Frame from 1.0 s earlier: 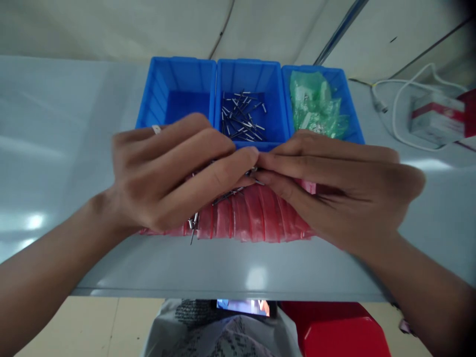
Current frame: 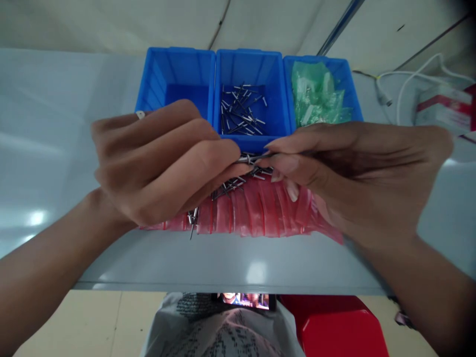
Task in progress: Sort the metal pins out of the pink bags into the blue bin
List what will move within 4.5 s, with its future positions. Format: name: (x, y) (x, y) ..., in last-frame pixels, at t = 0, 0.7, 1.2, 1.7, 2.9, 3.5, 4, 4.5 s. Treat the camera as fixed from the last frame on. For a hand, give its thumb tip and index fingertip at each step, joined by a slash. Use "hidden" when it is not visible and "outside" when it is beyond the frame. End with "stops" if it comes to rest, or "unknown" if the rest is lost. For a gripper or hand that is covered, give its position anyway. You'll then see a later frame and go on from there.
left hand: (217, 164)/(222, 157) (219, 154)/(228, 129) (219, 150)/(227, 138) (220, 152)/(235, 130) (212, 143)/(212, 131) (225, 155)/(225, 134) (222, 155)/(225, 135) (235, 180)/(234, 153)
right hand: (266, 161)/(282, 137) (251, 178)/(238, 176) (259, 172)/(250, 169) (278, 143)/(280, 130) (258, 164)/(245, 168) (277, 159)/(278, 138) (254, 180)/(249, 183) unknown

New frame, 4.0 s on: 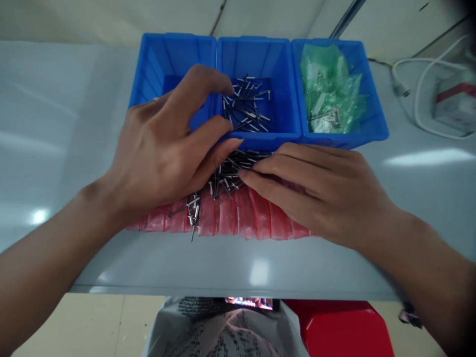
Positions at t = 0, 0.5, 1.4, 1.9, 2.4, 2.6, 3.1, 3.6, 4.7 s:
metal pin: hidden (260, 153) (258, 131) hidden hidden hidden hidden hidden hidden
metal pin: hidden hidden hidden hidden hidden (258, 140) (249, 145) hidden hidden
left hand: (224, 151)/(227, 129) (238, 177)/(238, 148) (210, 152)/(220, 140) (201, 136)/(196, 138) (209, 143)/(206, 139) (224, 154)/(229, 136) (227, 158)/(217, 149) (200, 126)/(196, 130) (227, 154)/(229, 137)

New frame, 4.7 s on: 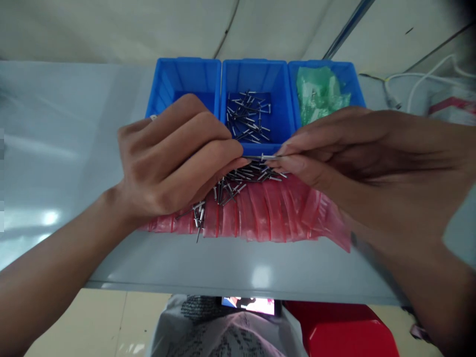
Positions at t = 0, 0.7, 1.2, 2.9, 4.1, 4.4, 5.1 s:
metal pin: (260, 158) (260, 169) hidden hidden hidden hidden hidden
left hand: (230, 163)/(232, 149) (227, 181)/(220, 174) (202, 159)/(197, 168) unknown
right hand: (282, 158)/(288, 134) (281, 164)/(298, 140) (259, 186)/(243, 186) (321, 132)/(333, 88) (281, 158)/(291, 136) (274, 164)/(278, 146) (284, 158)/(276, 136)

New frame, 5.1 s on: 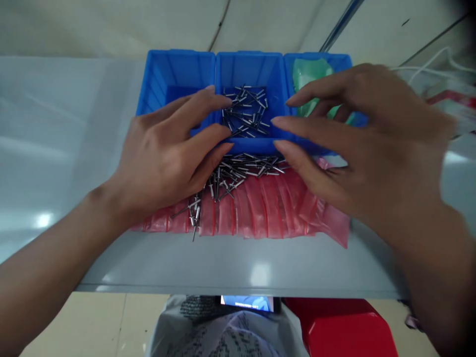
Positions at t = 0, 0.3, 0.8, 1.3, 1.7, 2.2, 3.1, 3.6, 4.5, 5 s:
metal pin: hidden hidden hidden (256, 154) (256, 148) (279, 86) hidden hidden hidden hidden
metal pin: hidden hidden hidden hidden hidden hidden (233, 174) (257, 149) (283, 79) hidden
left hand: (225, 156)/(226, 134) (221, 151)/(228, 141) (223, 154)/(231, 139) (224, 160)/(234, 153) (222, 152)/(229, 153) (210, 133)/(222, 119) (204, 135)/(216, 118) (227, 162)/(233, 145) (203, 150)/(197, 162) (188, 153)/(167, 179)
right hand: (281, 152)/(272, 130) (282, 147)/(274, 138) (262, 175)/(248, 176) (280, 149)/(270, 150) (276, 148)/(270, 139) (303, 124)/(306, 79) (256, 174)/(245, 176) (277, 149)/(277, 136) unknown

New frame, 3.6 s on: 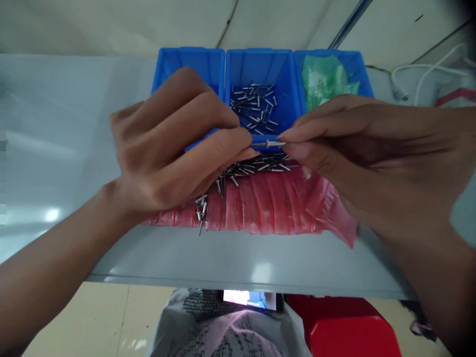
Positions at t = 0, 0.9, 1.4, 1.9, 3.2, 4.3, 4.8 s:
metal pin: (268, 144) (299, 72) hidden hidden hidden hidden hidden
metal pin: hidden hidden hidden hidden hidden (269, 161) (271, 133)
left hand: (235, 158)/(243, 140) (213, 145)/(207, 156) (198, 147)/(178, 173) (212, 152)/(228, 153) (228, 146)/(237, 115) (230, 142)/(247, 118) (237, 148)/(242, 136)

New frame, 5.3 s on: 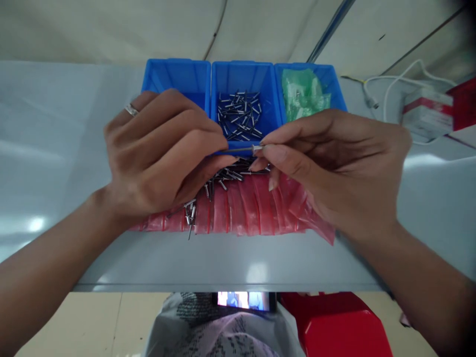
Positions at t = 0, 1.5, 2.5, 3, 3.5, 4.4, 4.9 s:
left hand: (217, 162)/(229, 154) (208, 177)/(232, 162) (193, 175)/(206, 197) (188, 167)/(178, 176) (192, 166)/(182, 172) (215, 172)/(195, 140) (209, 162)/(209, 162)
right hand: (261, 152)/(265, 138) (264, 167)/(245, 169) (264, 145)/(277, 135) unknown

